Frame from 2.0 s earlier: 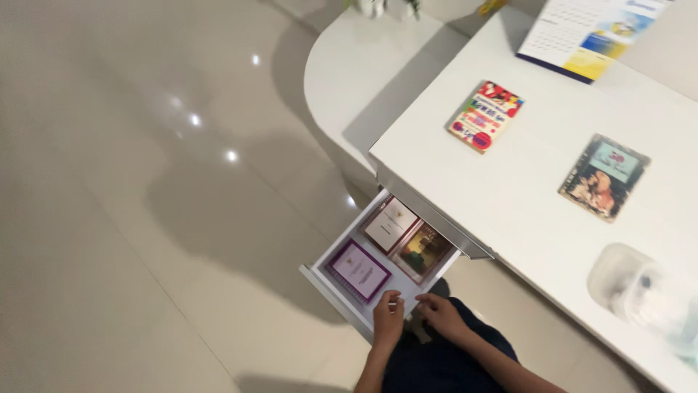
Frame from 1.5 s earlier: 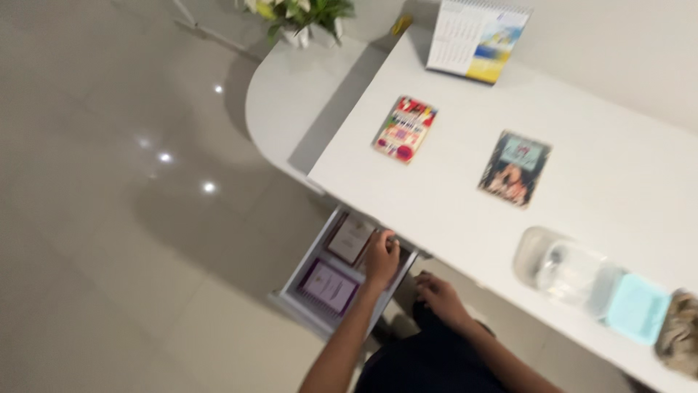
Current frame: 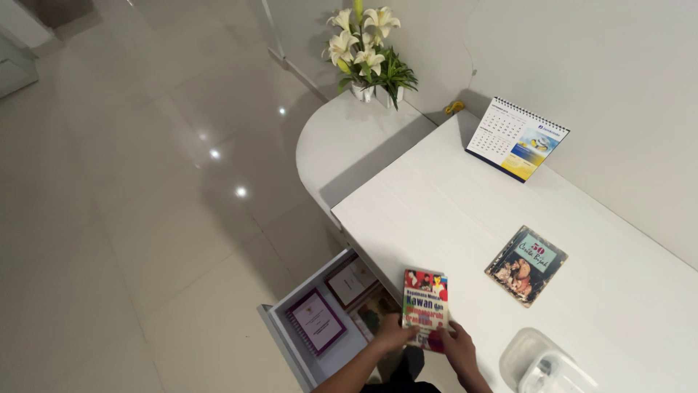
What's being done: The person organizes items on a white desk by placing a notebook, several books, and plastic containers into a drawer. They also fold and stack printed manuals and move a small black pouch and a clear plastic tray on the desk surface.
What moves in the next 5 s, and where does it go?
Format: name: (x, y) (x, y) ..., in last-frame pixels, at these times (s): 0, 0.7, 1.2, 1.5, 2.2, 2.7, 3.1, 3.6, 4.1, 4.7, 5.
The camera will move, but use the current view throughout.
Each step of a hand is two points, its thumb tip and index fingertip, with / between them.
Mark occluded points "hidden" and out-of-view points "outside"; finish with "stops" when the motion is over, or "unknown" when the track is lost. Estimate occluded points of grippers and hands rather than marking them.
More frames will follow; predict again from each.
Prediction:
colorful paperback book: (425, 309) (336, 351) (317, 337) (346, 318) (350, 290) (313, 278) (271, 273) (269, 298) (252, 319) (248, 315) (261, 316)
left hand: (418, 328)/(411, 323) (335, 360)/(330, 347) (326, 351)/(321, 328) (366, 330)/(367, 304) (354, 281)/(354, 274) (307, 271)/(312, 270) (284, 265)/(291, 262) (295, 298)/(292, 279) (292, 306)/(307, 299) (289, 290)/(312, 286) (287, 290)/(307, 290)
right hand: (440, 327)/(449, 322) (362, 349)/(364, 342) (352, 334)/(359, 323) (389, 294)/(373, 294) (357, 295)/(367, 266) (336, 272)/(344, 263) (313, 280)/(329, 251) (330, 292)/(328, 293) (307, 308)/(333, 281) (278, 346)/(292, 300) (307, 315)/(322, 280)

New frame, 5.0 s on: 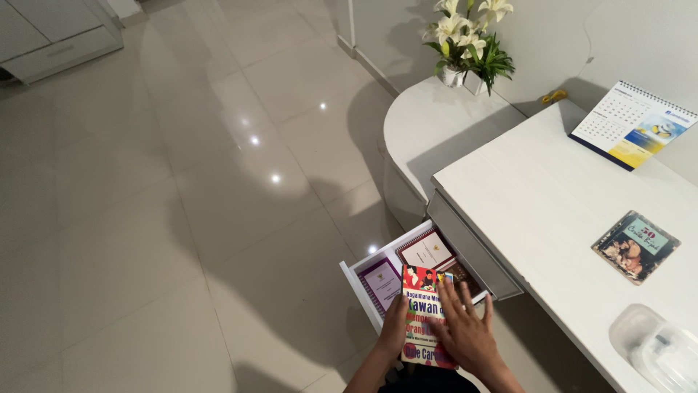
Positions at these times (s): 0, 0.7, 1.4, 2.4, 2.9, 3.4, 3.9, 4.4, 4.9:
colorful paperback book: (429, 316) (431, 316) (449, 315) (432, 333) (426, 323) (411, 320) (416, 333) (396, 308) (400, 299)
left hand: (403, 296)/(419, 296) (411, 304)/(397, 288) (406, 301)/(414, 293) (412, 310)/(399, 300) (405, 302)/(411, 294) (387, 297)/(394, 290) (388, 298)/(393, 288) (362, 279)/(357, 268) (384, 299)/(377, 284)
right hand: (430, 320)/(442, 285) (453, 321)/(448, 309) (415, 331)/(415, 298) (454, 318)/(445, 311) (412, 344)/(418, 309) (425, 334)/(440, 300) (432, 336)/(420, 331) (422, 311)/(412, 304) (407, 310)/(416, 285)

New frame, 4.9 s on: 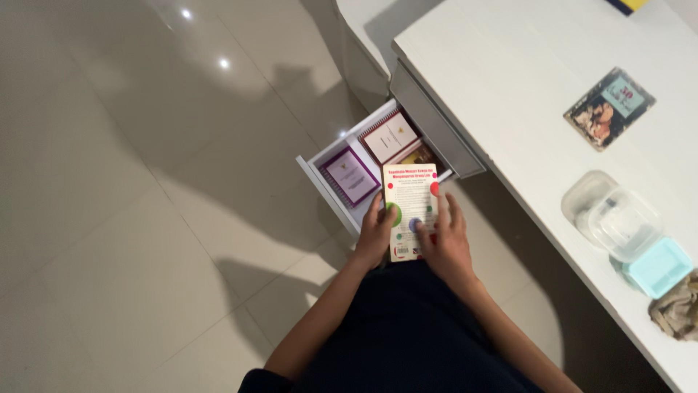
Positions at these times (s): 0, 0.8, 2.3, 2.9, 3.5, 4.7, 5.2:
colorful paperback book: (412, 212) (449, 210) (448, 198) (422, 183) (439, 198) (465, 189) (463, 193)
left hand: (395, 209)/(390, 192) (424, 202)/(424, 193) (414, 185)/(417, 190) (385, 161)/(390, 160) (404, 176)/(406, 171) (435, 174)/(427, 164) (444, 188)/(431, 164)
right hand: (417, 226)/(432, 199) (451, 234)/(456, 189) (453, 221)/(472, 195) (440, 201)/(447, 196) (476, 200)/(470, 204) (500, 179)/(483, 192) (491, 191)/(487, 196)

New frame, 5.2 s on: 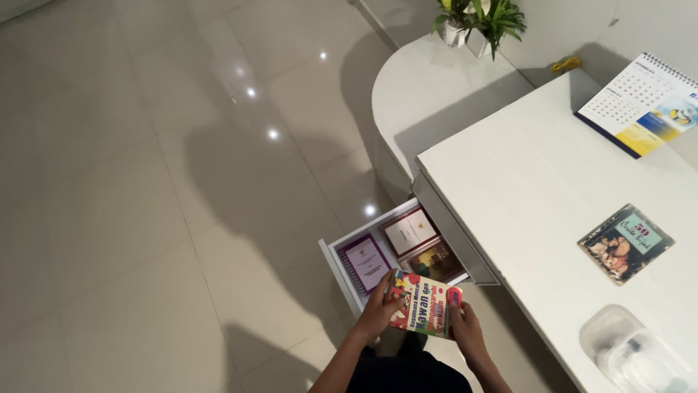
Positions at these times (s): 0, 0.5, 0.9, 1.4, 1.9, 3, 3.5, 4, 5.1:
colorful paperback book: (423, 305) (357, 338) (336, 307) (344, 295) (362, 279) (423, 238) stops
dark worn book with teal title panel: (625, 243) (625, 243) (625, 243) (625, 243) (625, 243) (625, 243) (625, 243) (625, 243) (510, 250)
left hand: (403, 299)/(394, 271) (339, 301)/(356, 295) (329, 319)/(327, 301) (326, 306)/(323, 300) (348, 297)/(342, 283) (330, 325)/(329, 319) (385, 299)/(386, 293) (512, 223)/(508, 210) (479, 274)/(471, 271)
right hand: (453, 302)/(452, 304) (383, 338)/(378, 334) (358, 319)/(357, 318) (361, 313)/(362, 313) (373, 298)/(370, 292) (353, 324)/(363, 313) (466, 297)/(477, 288) (504, 286)/(500, 277) (521, 311)/(514, 309)

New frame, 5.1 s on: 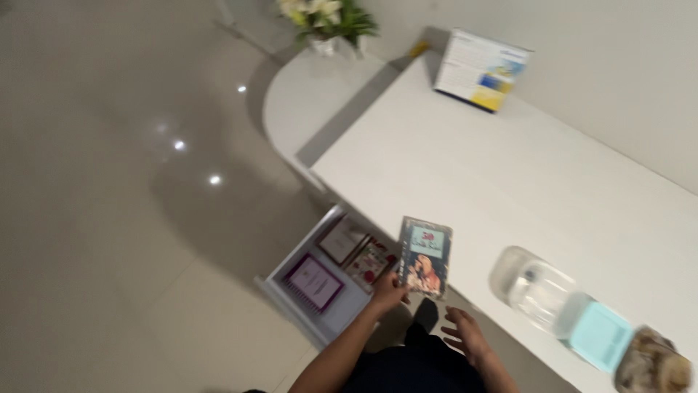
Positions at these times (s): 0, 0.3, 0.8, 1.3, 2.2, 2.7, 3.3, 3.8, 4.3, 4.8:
dark worn book with teal title panel: (424, 258) (412, 296) (353, 284) (343, 282) (311, 286) (328, 260) (337, 258) (333, 238) stops
left hand: (410, 283)/(404, 282) (376, 321)/(374, 317) (286, 314)/(286, 301) (285, 300)/(284, 288) (258, 288)/(258, 278) (283, 255)/(285, 247) (298, 253)/(293, 243) (278, 301)/(278, 302) (292, 391)/outside (325, 341)/(338, 332)
right hand: (452, 308)/(449, 306) (416, 315)/(412, 311) (338, 316)/(339, 315) (324, 310)/(324, 308) (298, 298)/(302, 291) (307, 260)/(307, 259) (321, 263)/(319, 262) (300, 266)/(310, 264) (384, 341)/(391, 337) (430, 360)/(438, 357)

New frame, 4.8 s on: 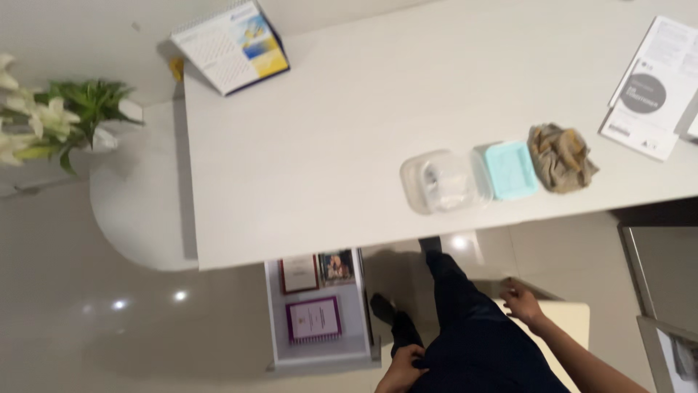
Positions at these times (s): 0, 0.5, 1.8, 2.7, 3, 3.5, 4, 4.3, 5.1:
clear plastic container: (452, 181) (452, 181) (393, 136) (407, 129) (424, 135) (437, 146) (418, 199) (427, 251) (333, 336)
turquoise lidded plastic box: (510, 169) (510, 169) (510, 169) (490, 95) (477, 99) (473, 98) (455, 114) (450, 164) (365, 273)
left hand: (429, 369)/(428, 350) (432, 276)/(426, 266) (372, 145)/(367, 147) (406, 143)/(382, 135) (416, 153)/(404, 151) (431, 172)/(417, 171) (428, 232)/(413, 233) (443, 281)/(430, 284) (354, 356)/(338, 364)
right hand: (499, 291)/(499, 281) (515, 231)/(514, 230) (484, 108)/(482, 96) (490, 115)/(504, 91) (480, 120)/(496, 87) (488, 104)/(484, 99) (474, 114)/(463, 106) (469, 158)/(457, 148) (377, 261)/(365, 242)

